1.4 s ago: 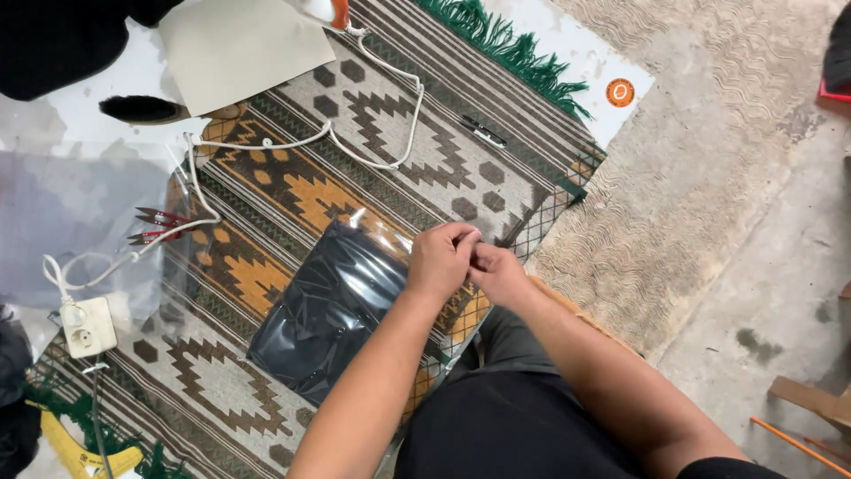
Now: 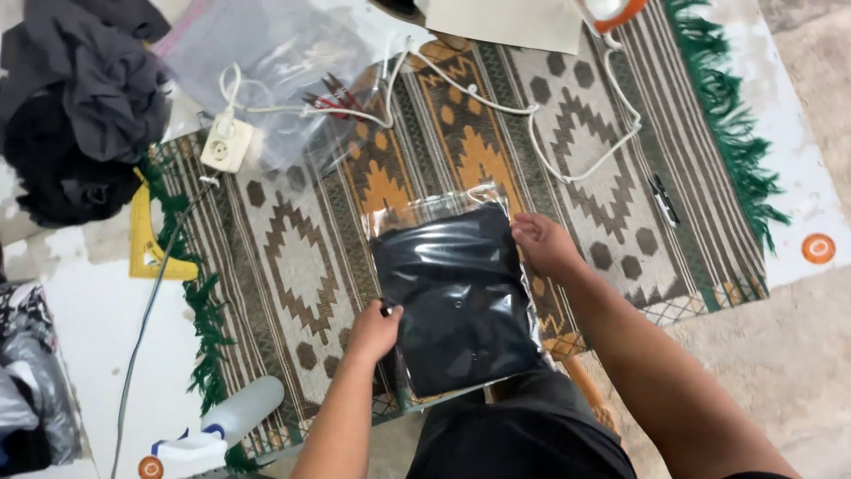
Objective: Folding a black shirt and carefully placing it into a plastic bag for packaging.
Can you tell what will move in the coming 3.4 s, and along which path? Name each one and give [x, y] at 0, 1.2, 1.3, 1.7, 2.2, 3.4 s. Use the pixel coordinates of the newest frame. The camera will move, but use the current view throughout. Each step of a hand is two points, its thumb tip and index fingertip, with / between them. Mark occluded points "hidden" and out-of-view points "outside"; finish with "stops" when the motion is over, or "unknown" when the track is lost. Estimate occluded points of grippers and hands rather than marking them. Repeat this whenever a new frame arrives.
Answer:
left hand: [404, 309]/[385, 309] [390, 255]/[389, 251] [391, 253]/[391, 253] [388, 248]/[382, 237] [380, 261]/[373, 254] [373, 254]/[378, 247]
right hand: [513, 233]/[515, 218] [484, 224]/[475, 213] [484, 224]/[474, 214] [486, 214]/[472, 184] [505, 215]/[508, 202] [513, 207]/[508, 207]

